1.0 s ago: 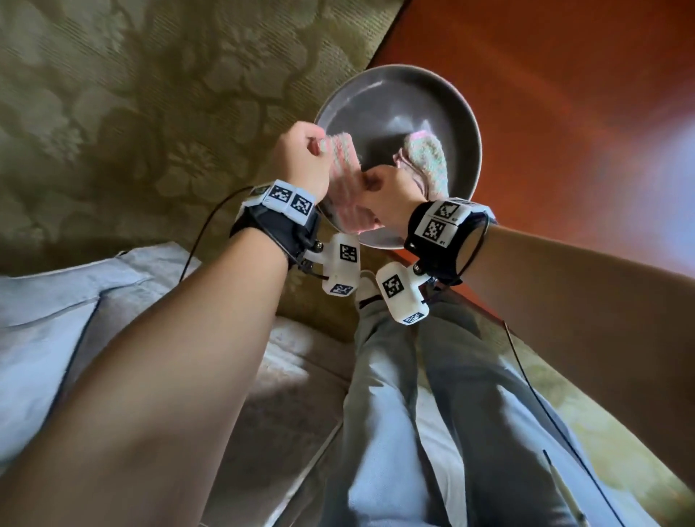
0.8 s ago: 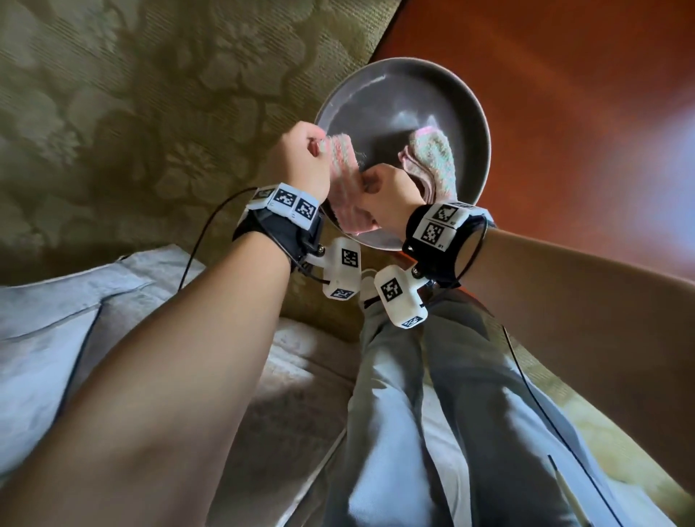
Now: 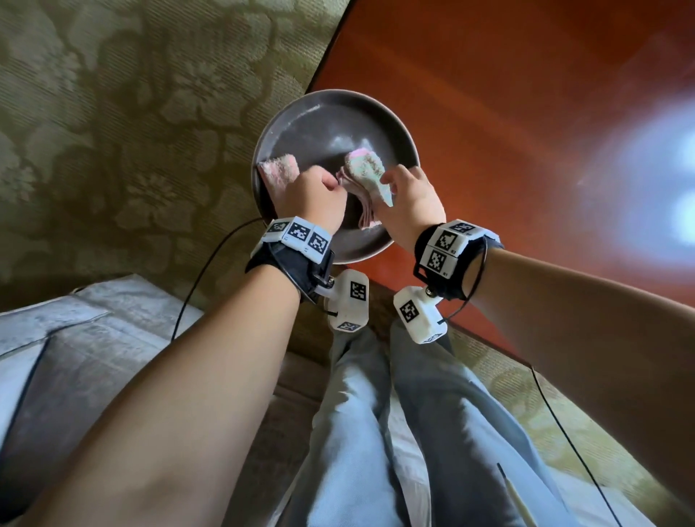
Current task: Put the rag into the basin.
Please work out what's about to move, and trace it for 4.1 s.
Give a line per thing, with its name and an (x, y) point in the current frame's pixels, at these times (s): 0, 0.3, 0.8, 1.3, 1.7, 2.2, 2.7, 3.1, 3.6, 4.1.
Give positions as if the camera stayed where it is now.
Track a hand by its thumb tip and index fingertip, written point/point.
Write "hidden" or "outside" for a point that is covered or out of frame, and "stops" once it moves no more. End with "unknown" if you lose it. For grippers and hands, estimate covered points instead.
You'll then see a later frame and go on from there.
pale green rag with pink edging: (366, 183) (364, 183) (373, 157) (382, 94) (405, 123) (403, 144) (378, 118) (375, 140) (384, 167) (393, 165)
left hand: (339, 186)/(342, 190) (357, 208)/(353, 201) (359, 181)/(363, 180) (367, 101)/(371, 115) (378, 130)/(381, 127) (371, 132)/(375, 134) (368, 93)/(388, 117) (364, 126)/(367, 128) (383, 137)/(368, 144) (381, 135)/(373, 132)
right hand: (372, 189)/(383, 179) (376, 192)/(383, 191) (405, 177)/(399, 157) (442, 103)/(438, 95) (441, 115)/(449, 107) (434, 120)/(447, 115) (376, 154)/(381, 124) (387, 159)/(397, 137) (392, 207)/(403, 184) (412, 194)/(414, 182)

